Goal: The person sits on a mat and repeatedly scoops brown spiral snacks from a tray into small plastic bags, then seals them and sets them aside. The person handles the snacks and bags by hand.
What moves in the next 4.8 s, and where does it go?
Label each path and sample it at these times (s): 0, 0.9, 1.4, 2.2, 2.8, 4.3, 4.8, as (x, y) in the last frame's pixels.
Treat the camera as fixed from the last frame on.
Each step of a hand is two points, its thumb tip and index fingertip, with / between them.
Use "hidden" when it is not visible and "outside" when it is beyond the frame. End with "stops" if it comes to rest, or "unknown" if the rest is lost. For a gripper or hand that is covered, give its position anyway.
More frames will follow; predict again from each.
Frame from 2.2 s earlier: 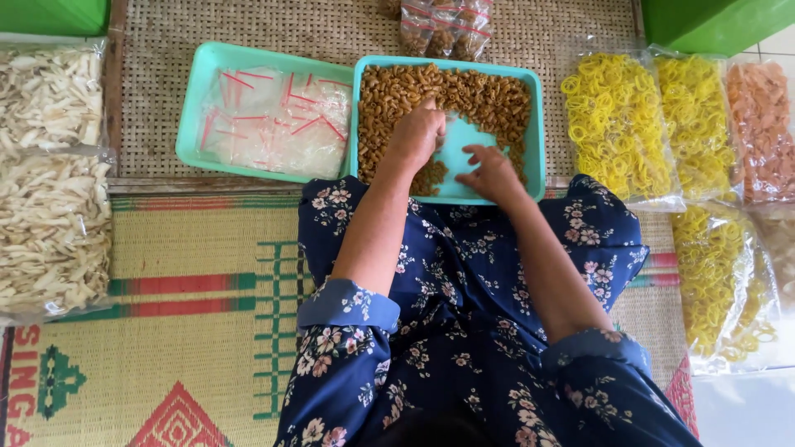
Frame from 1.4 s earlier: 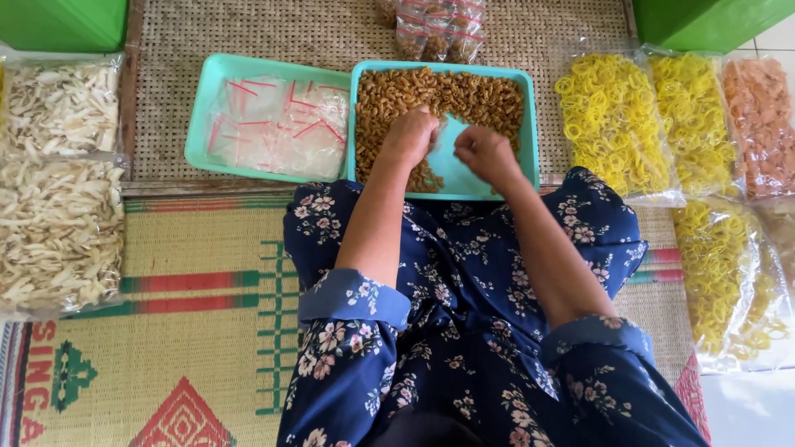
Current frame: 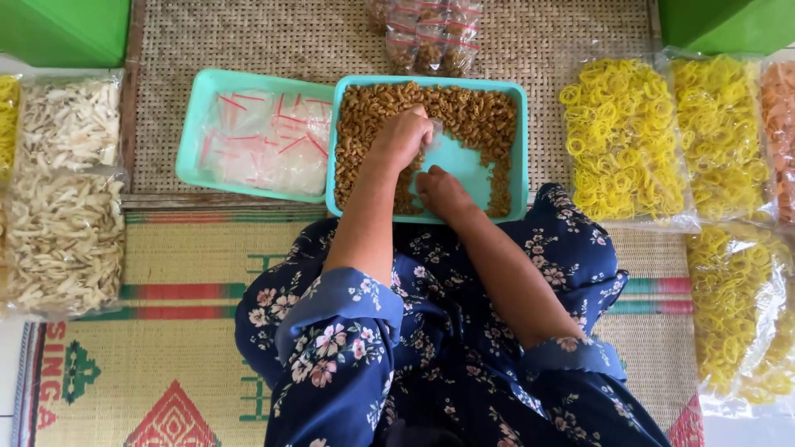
left hand: (426, 146)/(426, 143) (436, 145)/(437, 135) (425, 142)/(428, 144) (427, 126)/(431, 126) (429, 124)/(430, 135) (432, 138)/(423, 140) (434, 137)/(428, 145)
right hand: (421, 196)/(422, 190) (425, 201)/(435, 169) (402, 190)/(404, 186) (435, 122)/(426, 113) (408, 203)/(401, 176) (408, 198)/(403, 172) (439, 169)/(435, 166)

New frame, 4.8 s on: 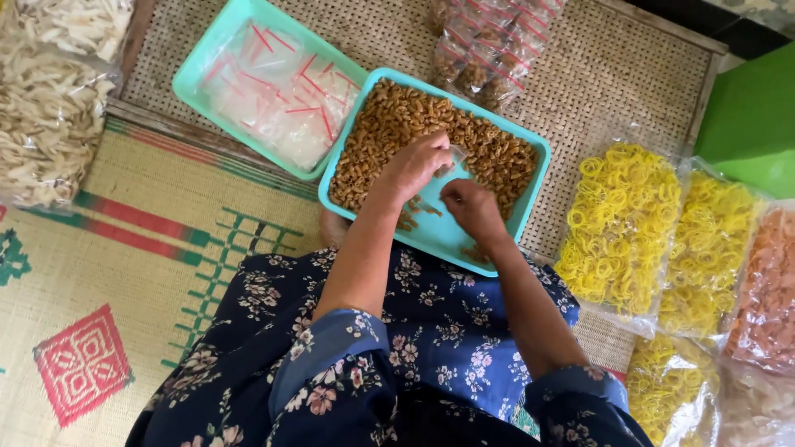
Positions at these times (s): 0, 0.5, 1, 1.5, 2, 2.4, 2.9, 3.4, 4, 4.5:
left hand: (449, 168)/(439, 175) (444, 153)/(436, 168) (433, 152)/(430, 167) (438, 153)/(432, 166) (442, 156)/(434, 164) (446, 158)/(438, 162) (454, 161)/(445, 167) (451, 165)/(446, 169) (445, 168)/(441, 176) (436, 169)/(436, 178)
right hand: (442, 197)/(439, 193) (452, 205)/(460, 173) (401, 203)/(406, 180) (451, 171)/(453, 164) (425, 214)/(434, 184) (396, 217)/(405, 206) (419, 219)/(419, 213) (470, 160)/(469, 153) (433, 223)/(439, 198) (401, 225)/(406, 216)

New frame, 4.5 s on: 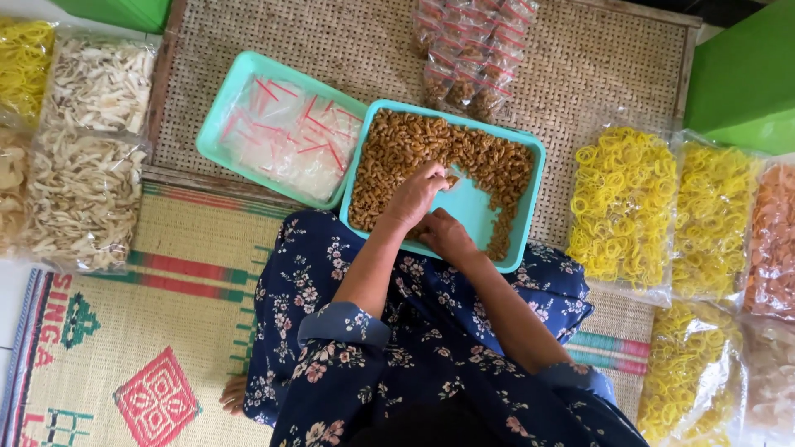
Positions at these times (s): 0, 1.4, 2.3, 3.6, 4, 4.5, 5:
small clear plastic zip bag: (447, 180) (447, 178) (446, 189) (437, 191) stops
left hand: (441, 183)/(442, 191) (442, 179)/(443, 187) (448, 189)/(437, 197) (435, 187)/(426, 199) (434, 193)/(430, 204) stops
right hand: (417, 237)/(420, 228) (410, 254)/(413, 227) (426, 258)/(421, 248) (414, 245)/(422, 217) (413, 242)/(414, 231) (419, 239)/(421, 233) (447, 197)/(447, 192)

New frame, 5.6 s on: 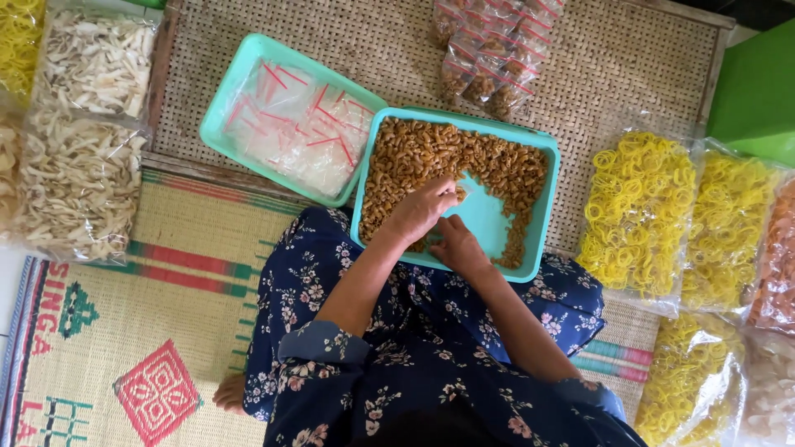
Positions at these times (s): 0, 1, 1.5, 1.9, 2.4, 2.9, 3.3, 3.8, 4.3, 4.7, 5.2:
right hand: (427, 249)/(432, 225) (468, 212)/(472, 202) (410, 245)/(423, 214) (429, 245)/(430, 237) (464, 206)/(464, 195) (439, 251)/(448, 225) (411, 244)/(423, 233) (462, 213)/(462, 198) (443, 246)/(451, 216) (404, 244)/(416, 229) (459, 215)/(456, 210)

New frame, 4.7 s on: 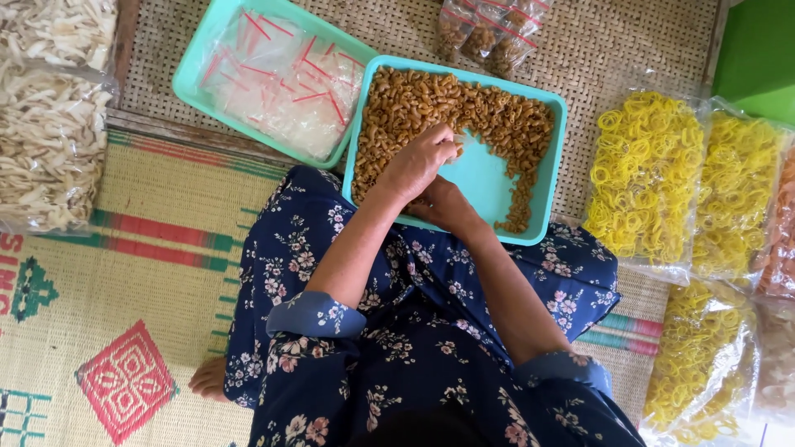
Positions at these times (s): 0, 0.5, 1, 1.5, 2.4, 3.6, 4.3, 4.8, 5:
right hand: (402, 210)/(415, 195) (463, 172)/(460, 167) (456, 205)/(461, 178) (401, 209)/(414, 194) (468, 160)/(470, 151) (463, 159)/(464, 146) (416, 209)/(427, 171) (435, 199)/(430, 187) (461, 187)/(455, 179)

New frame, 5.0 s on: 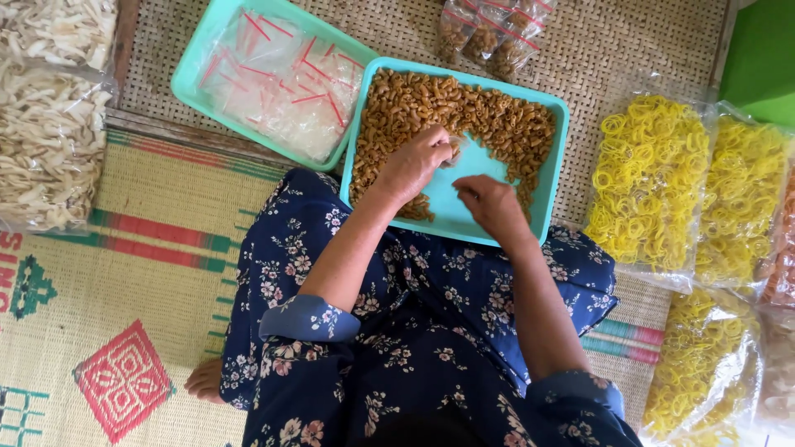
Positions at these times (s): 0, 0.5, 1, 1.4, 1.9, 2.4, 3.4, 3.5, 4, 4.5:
left hand: (446, 152)/(440, 163) (443, 147)/(441, 161) (451, 157)/(442, 164) (446, 155)/(442, 166) (448, 153)/(441, 162) (458, 163)/(446, 163) (442, 154)/(438, 163) stops
right hand: (460, 192)/(455, 183) (473, 165)/(469, 147) (403, 211)/(417, 187) (443, 203)/(442, 192) (462, 174)/(465, 157) (412, 215)/(421, 196) (460, 180)/(461, 163) (450, 208)/(454, 181) (410, 208)/(414, 198) (462, 156)/(460, 142)

